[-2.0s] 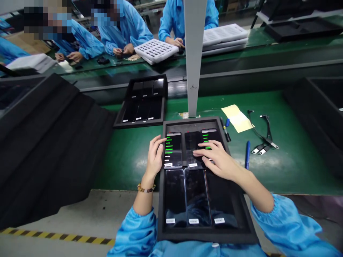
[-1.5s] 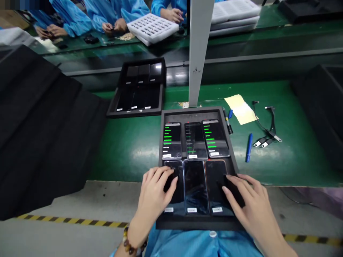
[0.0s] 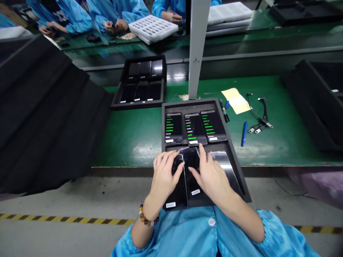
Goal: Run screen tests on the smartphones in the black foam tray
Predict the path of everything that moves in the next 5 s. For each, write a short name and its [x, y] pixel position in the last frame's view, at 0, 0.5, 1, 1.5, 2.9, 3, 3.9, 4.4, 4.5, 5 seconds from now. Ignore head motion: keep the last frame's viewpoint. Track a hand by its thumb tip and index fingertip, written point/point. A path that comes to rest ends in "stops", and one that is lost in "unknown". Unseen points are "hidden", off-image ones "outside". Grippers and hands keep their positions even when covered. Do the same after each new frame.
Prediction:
smartphone with white label: [176, 184] [176, 184] [182, 189] [180, 186] [176, 184] stops
smartphone with white label: [193, 172] [192, 172] [204, 182] [203, 183] [198, 182] stops
left hand: [142, 167]/[140, 157] [141, 165]/[141, 157] [148, 165]/[149, 159] [146, 174]/[148, 158] [145, 173]/[145, 159] [144, 172]/[143, 158] [135, 167]/[130, 156] [136, 167]/[132, 157] [136, 168]/[132, 157] [162, 170]/[158, 160]
right hand: [152, 170]/[159, 148] [155, 171]/[158, 170] [172, 184]/[174, 166] [176, 199]/[172, 179] [168, 196]/[168, 179] [165, 200]/[167, 178] [172, 198]/[171, 177] [168, 201]/[168, 178] [169, 202]/[168, 177] [172, 200]/[170, 178]

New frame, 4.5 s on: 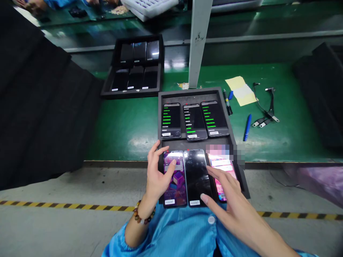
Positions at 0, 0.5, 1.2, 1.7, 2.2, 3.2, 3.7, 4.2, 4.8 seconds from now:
left hand: [133, 163]/[128, 152] [160, 166]/[157, 155] [143, 161]/[148, 153] [125, 173]/[131, 162] [120, 149]/[118, 135] [126, 121]/[131, 124] [117, 118]/[124, 118] [109, 122]/[120, 128] [115, 133]/[123, 133]
right hand: [167, 200]/[167, 174] [171, 198]/[169, 175] [197, 190]/[191, 169] [179, 207]/[164, 192] [199, 140]/[196, 126] [167, 127]/[158, 127] [192, 118]/[181, 117] [192, 122]/[182, 118] [174, 142]/[164, 138]

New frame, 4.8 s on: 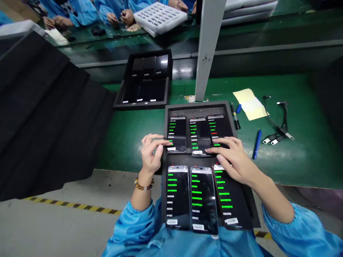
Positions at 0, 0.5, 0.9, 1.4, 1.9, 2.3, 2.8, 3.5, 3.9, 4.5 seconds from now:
left hand: [121, 150]/[129, 148] [121, 140]/[130, 138] [126, 129]/[132, 125] [129, 153]/[137, 149] [127, 128]/[132, 121] [128, 136]/[133, 127] [124, 166]/[131, 153] [139, 166]/[149, 156] [131, 162]/[141, 154] [135, 163]/[144, 155]
right hand: [181, 161]/[170, 156] [184, 138]/[173, 133] [160, 125]/[151, 122] [162, 127]/[153, 124] [156, 126]/[148, 124] [159, 138]/[149, 134] [166, 166]/[151, 160] [186, 167]/[173, 159] [171, 167]/[157, 161] [184, 162]/[172, 158]

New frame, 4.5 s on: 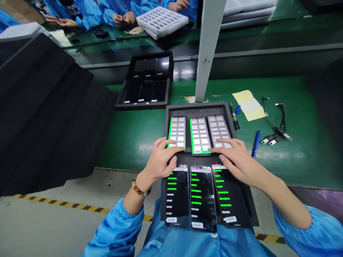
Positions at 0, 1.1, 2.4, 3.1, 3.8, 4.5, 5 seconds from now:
left hand: [135, 161]/[144, 154] [138, 138]/[145, 132] [121, 144]/[129, 139] [135, 152]/[146, 146] [139, 128]/[146, 122] [131, 125]/[137, 121] [134, 127]/[140, 122]
right hand: [183, 161]/[171, 157] [173, 132]/[164, 128] [175, 141]/[166, 136] [175, 140]/[166, 136] [170, 125]/[163, 122] [167, 124]/[160, 122] [162, 127]/[156, 124]

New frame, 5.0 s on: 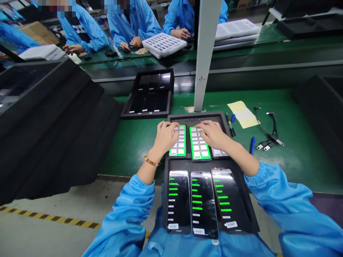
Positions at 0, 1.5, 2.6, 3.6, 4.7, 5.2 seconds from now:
left hand: [135, 135]/[141, 130] [139, 161]/[147, 152] [125, 155]/[132, 150] [132, 151]/[138, 145] [140, 150]/[146, 143] [138, 149]/[144, 143]
right hand: [161, 135]/[155, 132] [175, 161]/[164, 154] [159, 156]/[150, 152] [170, 154]/[161, 149] [159, 147]/[151, 143] [163, 145]/[154, 142]

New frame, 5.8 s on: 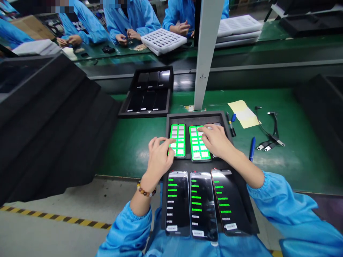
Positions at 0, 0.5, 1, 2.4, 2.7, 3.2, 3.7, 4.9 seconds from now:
left hand: [130, 152]/[137, 146] [136, 144]/[142, 138] [137, 135]/[143, 131] [128, 134]/[135, 126] [126, 134]/[127, 127] stops
right hand: [164, 138]/[156, 135] [163, 139]/[155, 135] [168, 137]/[163, 135] [178, 140]/[168, 132] [189, 133]/[182, 127] [175, 134]/[166, 130] [189, 171]/[173, 160] [186, 130]/[178, 124]

